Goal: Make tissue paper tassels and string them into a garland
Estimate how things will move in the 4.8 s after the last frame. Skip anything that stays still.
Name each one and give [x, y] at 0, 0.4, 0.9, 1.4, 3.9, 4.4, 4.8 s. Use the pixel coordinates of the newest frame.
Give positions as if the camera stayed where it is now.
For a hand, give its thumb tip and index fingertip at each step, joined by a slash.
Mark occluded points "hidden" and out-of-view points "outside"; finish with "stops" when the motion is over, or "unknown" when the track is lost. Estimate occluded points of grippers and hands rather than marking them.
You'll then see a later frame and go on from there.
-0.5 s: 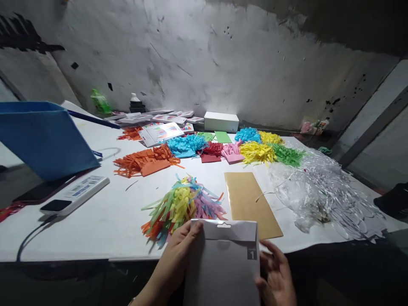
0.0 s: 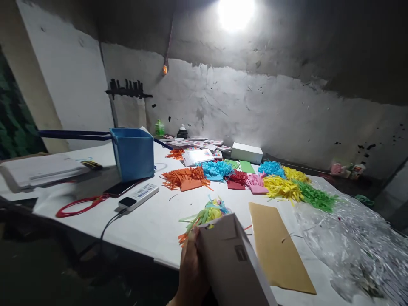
white printed garland box: [198, 255] [155, 230] [149, 223] [158, 217] hidden outside [246, 303]
multicolored tissue tassel bundle: [207, 216] [207, 216] [221, 232] [201, 246] hidden hidden [250, 287]

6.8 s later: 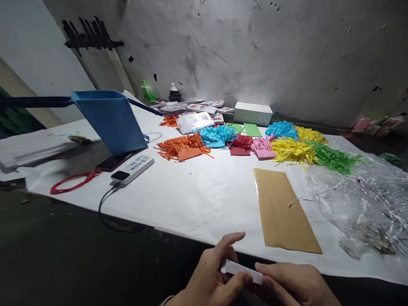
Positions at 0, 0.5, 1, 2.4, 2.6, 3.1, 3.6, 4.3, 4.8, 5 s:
white printed garland box: [244, 281] [243, 283] [259, 283] [270, 292] [261, 287] [247, 262] [260, 271] [268, 272] stops
glossy brown sticker sheet: [284, 209] [284, 209] [284, 209] [284, 209] [284, 209] [284, 209] [282, 218] stops
left hand: [245, 279]/[243, 235] [245, 296]/[242, 237] [245, 272]/[249, 266] [255, 269]/[264, 275] [244, 260]/[254, 262] [234, 222]/[235, 230] [267, 235]/[265, 241] [276, 241]/[270, 247] [276, 241]/[266, 245] [276, 242]/[266, 246]

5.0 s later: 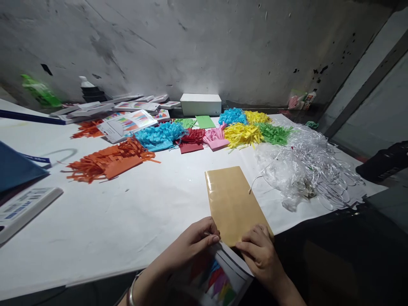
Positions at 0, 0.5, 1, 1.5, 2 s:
white printed garland box: [212, 275] [213, 276] [206, 292] outside outside
glossy brown sticker sheet: [235, 204] [236, 206] [233, 214] [231, 219] [231, 219]
left hand: [221, 236]/[216, 243] [220, 236]/[215, 243] [204, 247]/[202, 256] [174, 261]/[173, 274] [163, 263]/[163, 277]
right hand: [245, 243]/[236, 249] [242, 248]/[240, 255] [249, 246]/[250, 251] [193, 296]/[203, 284] [198, 265]/[200, 248]

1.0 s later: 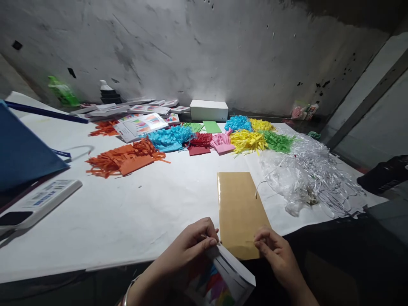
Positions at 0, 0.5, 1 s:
white printed garland box: [218, 279] [183, 295] [176, 294]
left hand: [217, 238]/[213, 248] [191, 248]/[189, 261] [181, 249]/[180, 263]
right hand: [256, 243]/[256, 249] [206, 281]/[215, 273] [209, 257]/[211, 241]

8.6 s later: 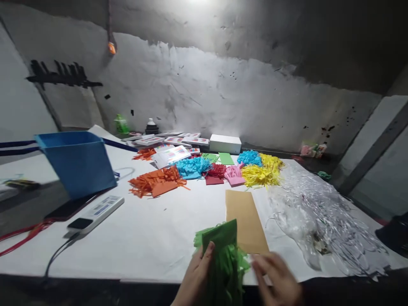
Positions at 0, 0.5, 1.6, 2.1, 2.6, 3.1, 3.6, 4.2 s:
green fringed tissue stack: [222, 255] [221, 256] [217, 252] [216, 253] [215, 254] [212, 261] [218, 270] [243, 267]
white ribbon string: [250, 258] hidden [193, 245] [189, 249] hidden hidden hidden hidden
left hand: [214, 242]/[223, 241] [203, 266]/[221, 263] unknown
right hand: [263, 262]/[258, 251] [212, 274]/[213, 285] [212, 273]/[206, 273] [213, 275]/[209, 266] [213, 271]/[216, 280] [225, 260]/[217, 264] [262, 255]/[258, 254] [264, 255]/[259, 253]

